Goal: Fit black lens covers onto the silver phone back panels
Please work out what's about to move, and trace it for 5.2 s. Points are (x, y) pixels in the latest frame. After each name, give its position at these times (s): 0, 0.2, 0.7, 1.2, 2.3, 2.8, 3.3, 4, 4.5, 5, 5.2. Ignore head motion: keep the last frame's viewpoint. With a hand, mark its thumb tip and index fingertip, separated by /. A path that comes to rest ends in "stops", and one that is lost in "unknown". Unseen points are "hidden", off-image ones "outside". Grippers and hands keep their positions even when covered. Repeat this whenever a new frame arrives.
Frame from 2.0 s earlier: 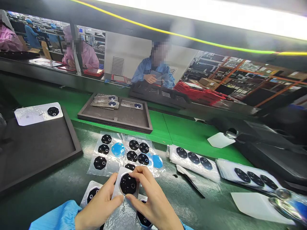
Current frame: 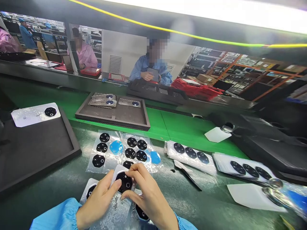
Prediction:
silver phone back panel: (118, 201) (118, 201) (113, 200) (112, 203) (117, 204) (30, 119) (35, 115) stops
black lens cover: (124, 182) (125, 183) (121, 179) (119, 180) (125, 197) (43, 115) (47, 113) stops
black lens cover: (128, 165) (128, 165) (128, 165) (128, 165) (128, 165) (128, 165) (128, 165) (129, 164) (127, 165) (135, 163) (149, 164)
left hand: (123, 179)/(126, 175) (123, 178)/(126, 178) (116, 171)/(121, 173) (126, 185)/(122, 175) (124, 190)/(121, 196) (42, 116)/(38, 112) (45, 114)/(43, 107) outside/(120, 198) outside/(116, 202) outside/(127, 191) (125, 211)/(126, 184)
right hand: (121, 192)/(124, 176) (121, 189)/(124, 175) (130, 175)/(126, 168) (128, 177)/(127, 171) (129, 188)/(130, 196) unknown

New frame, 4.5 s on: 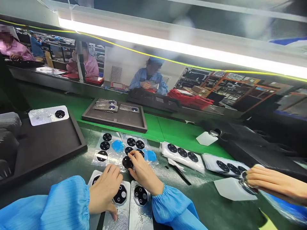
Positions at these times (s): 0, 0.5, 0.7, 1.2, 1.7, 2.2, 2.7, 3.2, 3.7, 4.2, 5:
silver phone back panel: (118, 210) (124, 205) (127, 190) (128, 168) stops
black lens cover: (128, 162) (135, 159) (147, 159) (146, 167) (145, 168) stops
left hand: (118, 219)/(118, 189) (121, 209)/(128, 179) (126, 191)/(128, 172) (124, 180)/(128, 168) stops
right hand: (132, 169)/(125, 156) (135, 165)/(134, 153) (147, 164)/(146, 152) (147, 170)/(146, 158) (146, 171)/(145, 159) stops

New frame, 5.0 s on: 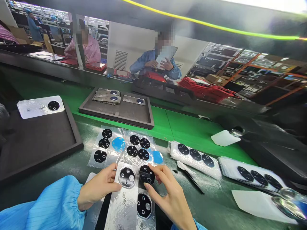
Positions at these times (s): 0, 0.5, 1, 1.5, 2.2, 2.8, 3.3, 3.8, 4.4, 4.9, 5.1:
silver phone back panel: (124, 199) (124, 199) (124, 198) (124, 197) (128, 188) (127, 187) (127, 201) (126, 202) stops
black lens cover: (147, 174) (147, 174) (146, 174) (146, 175) (148, 173) (148, 173) (140, 181) (132, 185) stops
left hand: (123, 189)/(128, 172) (123, 190)/(127, 175) (123, 187)/(126, 172) (123, 187)/(126, 171) (122, 179)/(120, 158) (122, 177)/(119, 157) (125, 196)/(129, 182) stops
right hand: (148, 181)/(147, 166) (148, 181)/(147, 165) (148, 180)/(146, 166) (147, 181)/(146, 166) (149, 179)/(148, 165) (149, 179)/(147, 166) (142, 188)/(139, 170) (137, 194)/(132, 173) (135, 195)/(131, 175) stops

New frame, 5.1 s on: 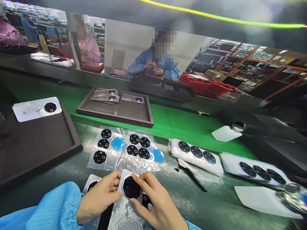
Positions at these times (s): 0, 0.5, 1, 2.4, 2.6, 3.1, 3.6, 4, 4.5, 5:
silver phone back panel: (126, 206) (121, 208) (118, 209) (119, 208) (119, 206) (118, 205) (116, 205) (116, 206) (116, 205) (121, 201)
black lens cover: (132, 187) (130, 188) (129, 190) (128, 186) (128, 184) (125, 184) (131, 186) (129, 183) (130, 179) (136, 180)
left hand: (125, 199)/(131, 184) (124, 191)/(131, 181) (125, 190)/(129, 176) (119, 178)/(119, 168) (118, 177)/(116, 168) (120, 175)/(121, 167) (122, 174)/(123, 183) (124, 175)/(120, 184) (123, 174)/(121, 183) (122, 180)/(121, 159)
right hand: (135, 196)/(130, 175) (131, 197)/(129, 177) (127, 200)/(128, 179) (128, 196)/(129, 176) (129, 194)/(128, 174) (128, 193)/(124, 179) (134, 195)/(130, 174) (132, 194)/(131, 168) (131, 186)/(133, 170) (139, 186)/(139, 172)

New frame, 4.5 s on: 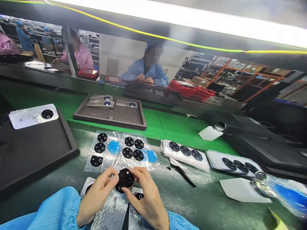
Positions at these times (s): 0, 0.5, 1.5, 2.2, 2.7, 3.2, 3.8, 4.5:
silver phone back panel: (114, 204) (118, 200) (120, 202) (119, 204) (116, 208) (116, 208) (114, 205) (113, 203)
black lens cover: (126, 178) (132, 179) (126, 183) (125, 184) (123, 186) (123, 187) (122, 184) (120, 182)
left hand: (119, 174)/(118, 183) (118, 180)/(117, 162) (119, 182)/(122, 167) (119, 183)/(119, 169) (121, 183)/(118, 170) (123, 183)/(124, 171) (123, 175)/(127, 171) (127, 191)/(124, 170)
right hand: (127, 185)/(129, 170) (134, 185)/(134, 172) (128, 192)/(126, 176) (125, 193)/(126, 177) (121, 194)/(124, 179) (120, 194)/(125, 181) (126, 186)/(126, 173) (130, 177)/(126, 176)

